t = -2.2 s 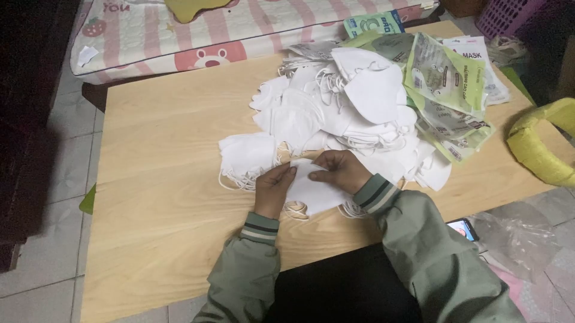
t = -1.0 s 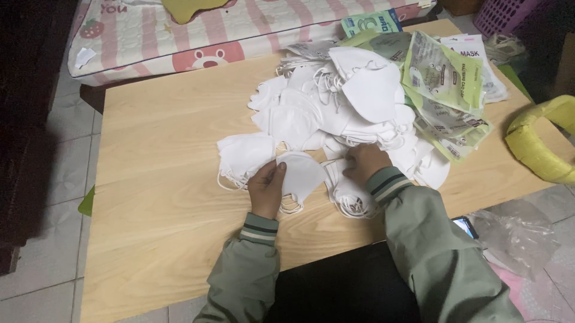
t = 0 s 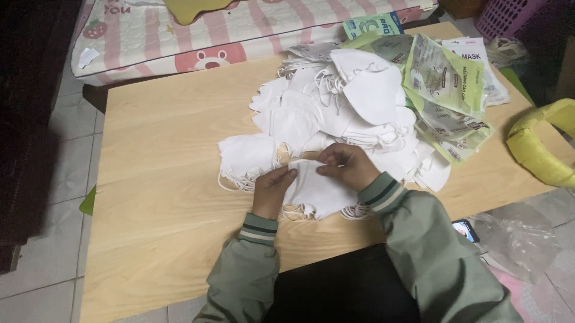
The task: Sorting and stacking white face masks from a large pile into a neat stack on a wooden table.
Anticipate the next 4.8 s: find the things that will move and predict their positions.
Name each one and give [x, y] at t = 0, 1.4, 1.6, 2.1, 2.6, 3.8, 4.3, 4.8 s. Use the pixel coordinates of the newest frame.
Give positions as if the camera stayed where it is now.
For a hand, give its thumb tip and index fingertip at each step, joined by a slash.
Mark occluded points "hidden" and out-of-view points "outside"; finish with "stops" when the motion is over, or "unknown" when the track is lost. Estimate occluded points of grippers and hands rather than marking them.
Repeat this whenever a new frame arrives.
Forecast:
stack of white face masks: [305, 188] [310, 192] [307, 183] [293, 173] [298, 175] [307, 188] [310, 194] [297, 177]
white face mask: [322, 188] [315, 191] [309, 184] hidden hidden hidden hidden hidden
white face mask: hidden hidden hidden [348, 187] [353, 185] [317, 193] [315, 194] [297, 177]
left hand: [293, 172]/[290, 167] [301, 178]/[299, 172] [291, 171]/[284, 166] [270, 163]/[267, 158] [277, 165]/[274, 160] [292, 172]/[289, 167] [297, 178]/[297, 173] [272, 168]/[268, 160]
right hand: [321, 173]/[321, 160] [314, 173]/[312, 166] [320, 163]/[319, 157] [345, 174]/[342, 159] [354, 162]/[351, 158] [319, 178]/[318, 170] [312, 176]/[310, 169] [327, 160]/[330, 155]

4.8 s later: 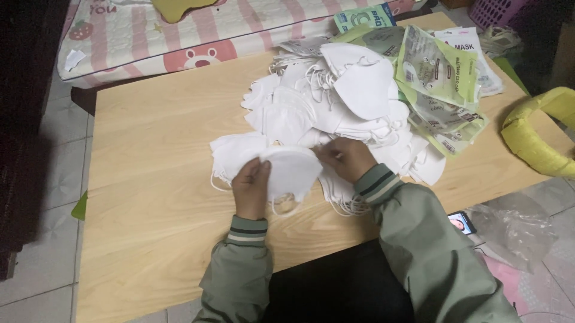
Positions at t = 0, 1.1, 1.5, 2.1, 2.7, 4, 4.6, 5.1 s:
stack of white face masks: [291, 175] [305, 190] [307, 192] [288, 172] [292, 175] stops
white face mask: [342, 187] [315, 191] [312, 193] [289, 174] hidden hidden hidden hidden
white face mask: hidden hidden hidden [341, 182] [346, 182] [290, 173] hidden hidden
left hand: [266, 166]/[262, 159] [288, 173]/[285, 168] [287, 174]/[289, 169] [263, 163]/[259, 158] [271, 165]/[266, 159] [265, 165]/[261, 158] [270, 164]/[267, 157] [271, 164]/[269, 157]
right hand: [321, 156]/[324, 151] [313, 176]/[311, 169] [307, 174]/[306, 168] [335, 165]/[329, 155] [344, 162]/[340, 153] [329, 155]/[328, 149] [355, 165]/[348, 153] [348, 172]/[350, 155]

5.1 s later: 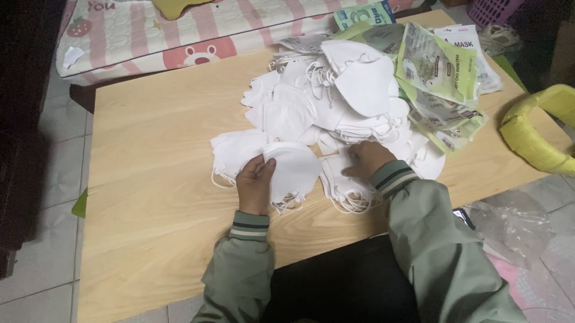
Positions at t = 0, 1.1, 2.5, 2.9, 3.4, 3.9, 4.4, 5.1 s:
stack of white face masks: [293, 171] [296, 179] [305, 187] [293, 171] [295, 172] [295, 172] [295, 171] [299, 178]
white face mask: [348, 178] [304, 180] [308, 187] [295, 170] hidden hidden hidden hidden
white face mask: hidden hidden hidden [346, 179] [346, 179] [347, 177] [352, 172] [316, 179]
left hand: [270, 162]/[269, 155] [280, 164]/[279, 159] [291, 170]/[290, 164] [265, 160]/[266, 154] [269, 159]/[270, 155] [276, 160]/[272, 156] [275, 159]/[271, 155] [286, 159]/[285, 156]
right hand: [347, 170]/[350, 153] [313, 170]/[315, 145] [308, 171]/[308, 154] [342, 171]/[342, 157] [348, 168]/[345, 158] [347, 158]/[343, 155] [356, 147]/[352, 144] [321, 153]/[320, 151]

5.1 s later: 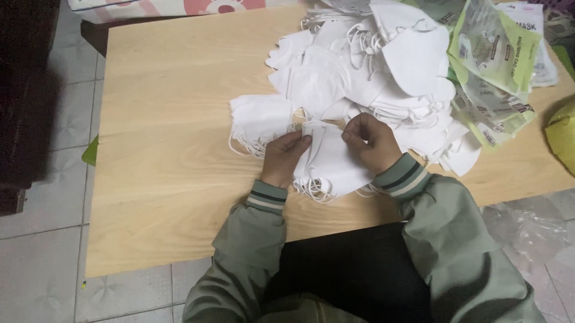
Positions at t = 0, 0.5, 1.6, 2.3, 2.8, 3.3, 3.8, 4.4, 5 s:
stack of white face masks: [319, 159] [321, 162] [324, 163] [313, 140] [315, 143] [319, 146] [315, 148] [317, 154] [320, 159]
white face mask: [337, 162] [330, 164] [331, 164] [314, 140] hidden hidden hidden hidden hidden
white face mask: hidden hidden hidden [371, 160] [371, 160] [382, 163] [373, 173] [341, 159] [328, 154]
left hand: [308, 136]/[306, 133] [312, 139]/[306, 134] [317, 142]/[311, 134] [285, 128]/[282, 121] [288, 130]/[286, 122] [298, 134]/[293, 125] [299, 134]/[293, 126] [304, 137]/[300, 129] [309, 140]/[303, 130]
right hand: [347, 136]/[347, 133] [342, 138]/[340, 137] [339, 140]/[338, 137] [372, 149]/[376, 128] [384, 154]/[384, 145] [386, 153]/[385, 138] [381, 154]/[380, 141] [345, 146]/[345, 132] [331, 142]/[333, 126]

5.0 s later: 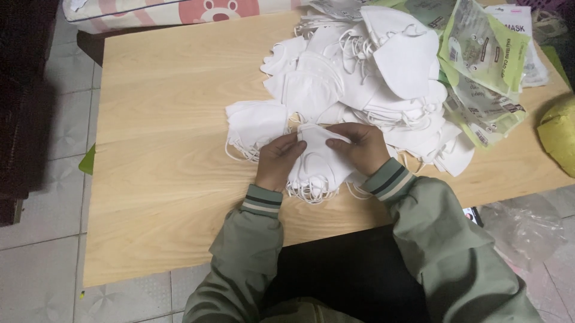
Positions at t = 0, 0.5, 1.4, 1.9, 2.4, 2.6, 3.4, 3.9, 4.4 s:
stack of white face masks: [316, 162] [316, 162] [317, 163] [318, 162] [320, 164] [322, 165] [311, 152] [319, 156] [322, 152]
white face mask: [323, 158] [323, 158] [324, 160] [326, 160] [323, 165] [325, 162] [311, 150] hidden hidden
white face mask: hidden hidden hidden hidden hidden hidden [364, 165] [386, 170] [367, 161]
left hand: [304, 144]/[298, 134] [298, 139]/[295, 133] [296, 141]/[285, 128] [296, 140]/[287, 136] [297, 138]/[292, 136] [300, 140]/[302, 137] [290, 137]/[287, 132] [299, 139]/[299, 133] [317, 141]/[314, 137]
right hand: [327, 145]/[328, 130] [336, 142]/[340, 127] [336, 143]/[338, 131] [340, 148]/[345, 138] [324, 154]/[325, 147] [327, 145]/[330, 139] [361, 163]/[364, 140] [403, 161]/[404, 149] [376, 145]/[375, 137]

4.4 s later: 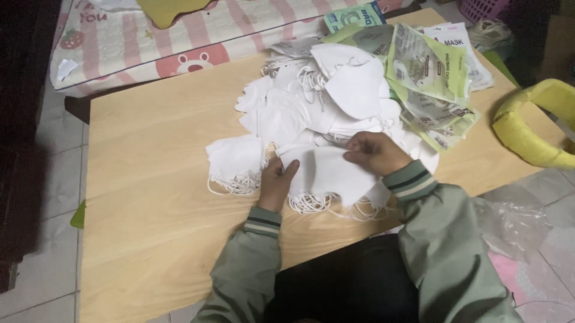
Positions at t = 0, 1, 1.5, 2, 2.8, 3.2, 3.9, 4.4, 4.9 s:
stack of white face masks: [303, 172] [312, 173] [308, 171] [311, 180] [305, 170] [301, 168] [299, 172] [308, 178] [307, 174]
white face mask: [342, 175] [313, 169] hidden hidden hidden hidden hidden hidden hidden
white face mask: hidden [364, 177] [364, 175] [321, 179] [302, 165] hidden hidden hidden hidden
white face mask: hidden hidden hidden hidden [361, 179] [361, 179] [338, 184] [310, 176] [307, 170]
left hand: [296, 163]/[293, 159] [292, 159]/[286, 147] [280, 159]/[283, 154] [294, 164]/[298, 160] [278, 159]/[277, 148] [272, 158]/[272, 149] [288, 163]/[260, 137] [289, 161]/[278, 137] [285, 164]/[289, 152]
right hand: [348, 159]/[347, 152] [367, 174]/[363, 158] [365, 167]/[364, 155] [321, 172]/[321, 152] [350, 165]/[349, 154] [359, 177]/[359, 159] [333, 179]/[329, 153] [302, 173]/[308, 141] [339, 155]/[338, 146]

